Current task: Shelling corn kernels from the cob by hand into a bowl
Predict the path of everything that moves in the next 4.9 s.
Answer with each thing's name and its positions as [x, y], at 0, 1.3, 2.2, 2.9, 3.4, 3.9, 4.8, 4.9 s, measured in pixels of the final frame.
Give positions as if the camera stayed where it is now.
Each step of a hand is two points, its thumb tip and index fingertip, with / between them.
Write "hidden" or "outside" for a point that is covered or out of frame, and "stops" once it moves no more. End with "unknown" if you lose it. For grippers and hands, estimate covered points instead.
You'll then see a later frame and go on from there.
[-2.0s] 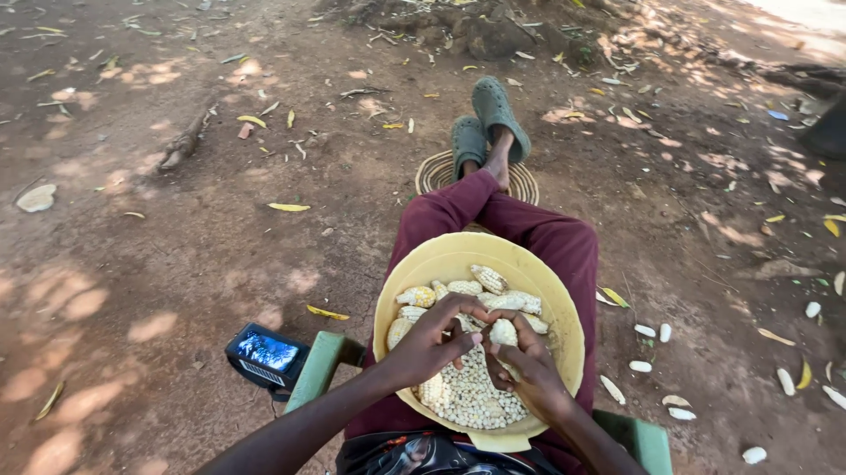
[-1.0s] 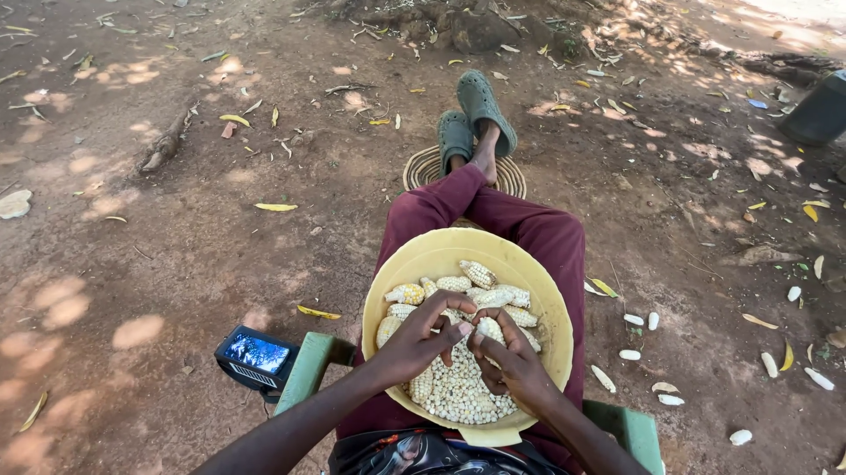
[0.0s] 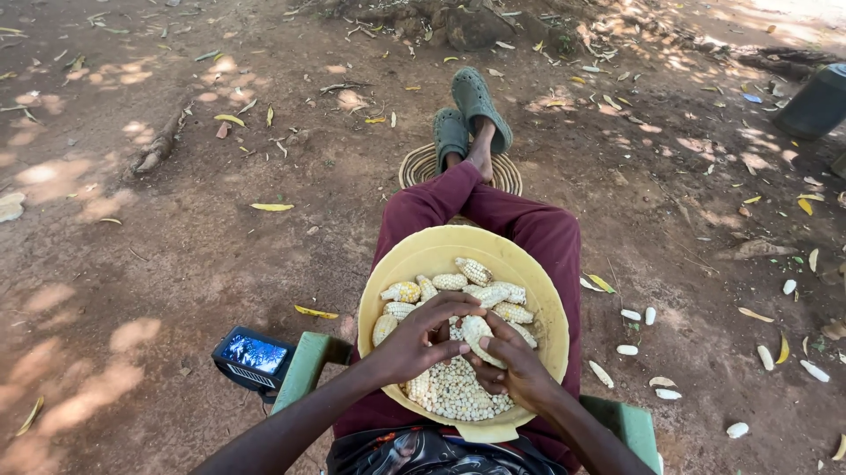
left hand: [468, 348]/[484, 312] [464, 333]/[482, 311] [464, 332]/[478, 318] [465, 330]/[468, 319] [465, 325]/[466, 321] [473, 349]/[471, 321] [457, 324]/[471, 310] [457, 325]/[472, 310]
right hand: [478, 338]/[467, 308] [473, 346]/[462, 303] [467, 341]/[456, 311] [460, 343]/[447, 322] [468, 333]/[447, 327] [479, 325]/[463, 338] [472, 340]/[460, 309] [469, 341]/[457, 308]

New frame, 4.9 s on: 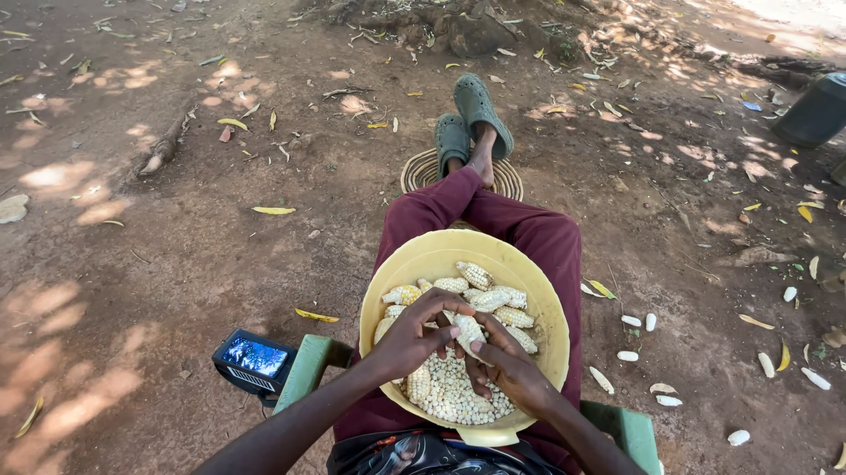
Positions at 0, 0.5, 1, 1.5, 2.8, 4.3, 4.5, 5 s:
small white corn cob: [469, 334] [470, 334] [469, 334] [470, 332] [469, 332] [467, 346] [472, 351] [468, 338]
left hand: [459, 327]/[473, 313] [455, 327]/[472, 312] [457, 326]/[472, 314] [459, 325]/[471, 314] [460, 320]/[465, 312] [476, 361]/[462, 341] [477, 367]/[461, 342] [471, 349]/[476, 321]
right hand: [471, 344]/[459, 311] [468, 346]/[458, 310] [462, 352]/[453, 304] [468, 339]/[459, 303] [474, 333]/[456, 323] [470, 333]/[476, 367] [477, 326]/[488, 364] [472, 333]/[452, 339]

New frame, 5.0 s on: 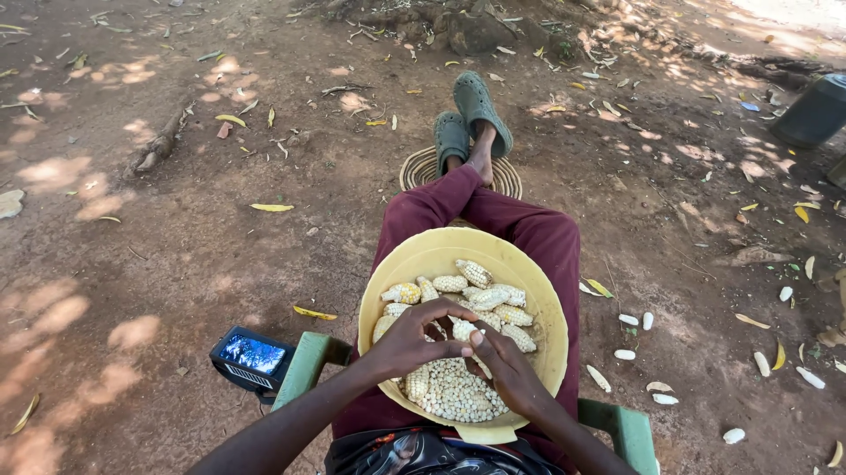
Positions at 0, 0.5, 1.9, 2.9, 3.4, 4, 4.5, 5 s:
small white corn cob: [468, 336] [473, 343] [472, 330] [440, 304] [443, 300] [443, 312] [449, 321] [463, 336]
left hand: [471, 348]/[476, 320] [474, 353]/[474, 328] [462, 324]/[471, 308] [441, 300]/[462, 293] [446, 309]/[458, 290] [451, 328]/[453, 295] [459, 340]/[465, 306] [474, 351]/[477, 341]
right hand: [472, 332]/[452, 338] [480, 325]/[475, 355] [488, 326]/[459, 336] [461, 340]/[442, 345] [458, 342]/[445, 354] [453, 349]/[443, 364] [464, 340]/[457, 349] [476, 330]/[473, 322]

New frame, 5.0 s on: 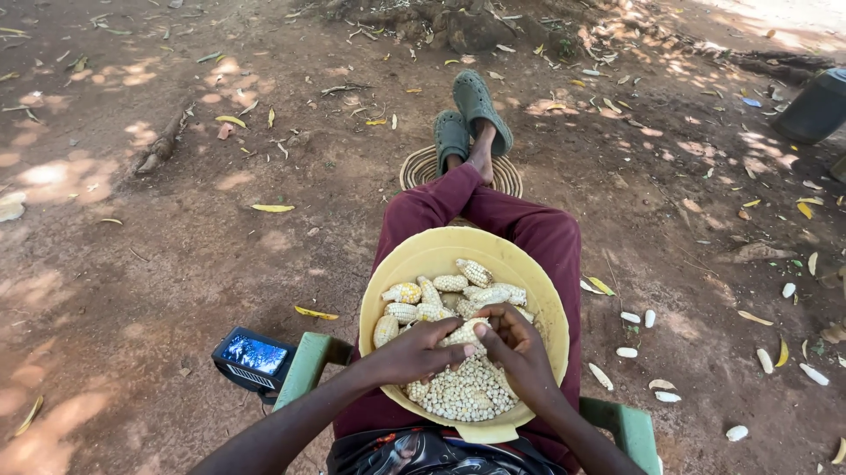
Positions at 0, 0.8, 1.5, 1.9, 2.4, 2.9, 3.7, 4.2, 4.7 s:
small white corn cob: [464, 335] [468, 360] [466, 353] [465, 355] [463, 335] [465, 336] [459, 330] stops
left hand: [475, 351]/[478, 341] [477, 384]/[477, 366] [480, 370]/[485, 346] [478, 376]/[468, 357] [472, 359]/[479, 327] [467, 359]/[473, 319] [469, 342]/[478, 315] [472, 350]/[481, 315] [469, 339]/[476, 307]
right hand: [477, 329]/[474, 322] [477, 338]/[477, 350] [472, 326]/[480, 340] [471, 328]/[476, 344] [463, 338]/[457, 325] [468, 352]/[457, 325] [476, 332]/[461, 301] [468, 339]/[452, 312] [473, 336]/[459, 305]

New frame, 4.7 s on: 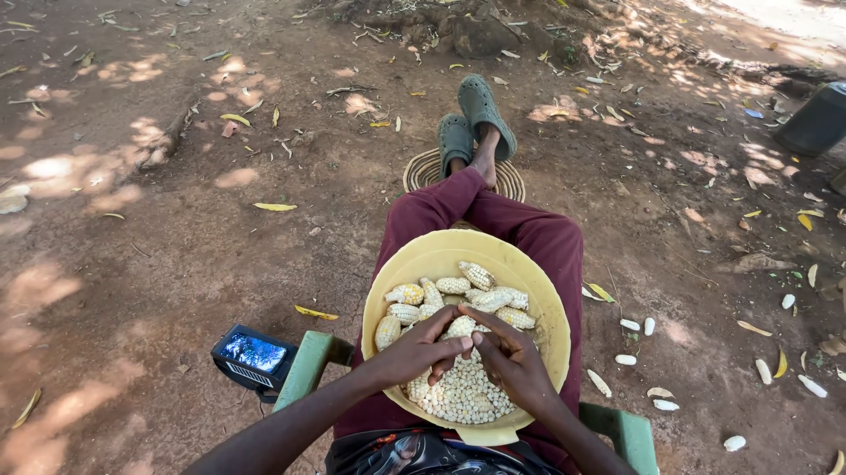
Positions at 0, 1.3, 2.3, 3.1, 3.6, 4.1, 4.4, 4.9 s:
small white corn cob: [459, 331] [453, 334] [448, 326] [447, 330] [452, 325] [441, 315] [449, 314] [448, 317]
left hand: [472, 341]/[479, 310] [474, 341]/[478, 322] [473, 335]/[463, 334] [471, 340]/[469, 327] [469, 337]/[470, 321] [468, 337]/[461, 303] [459, 338]/[469, 300] [464, 335]/[450, 289]
right hand: [476, 338]/[462, 307] [480, 334]/[465, 309] [481, 333]/[466, 317] [479, 335]/[463, 328] [480, 333]/[466, 325] [480, 334]/[464, 331] [478, 334]/[465, 334] [478, 335]/[464, 339]

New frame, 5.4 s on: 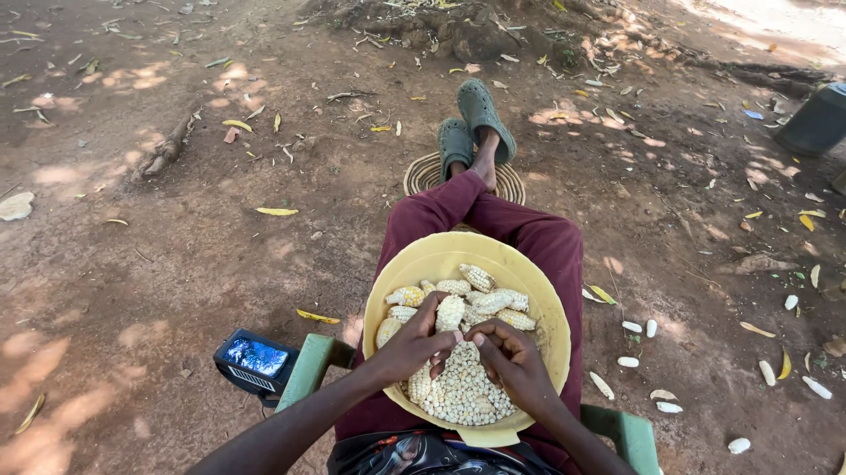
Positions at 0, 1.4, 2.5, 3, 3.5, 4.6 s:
small white corn cob: [448, 315] [446, 317] [442, 323] [445, 327] stops
left hand: [461, 334]/[459, 299] [465, 327]/[461, 298] [456, 340]/[462, 317] [463, 333]/[462, 329] [472, 333]/[463, 327] [465, 338]/[457, 339]

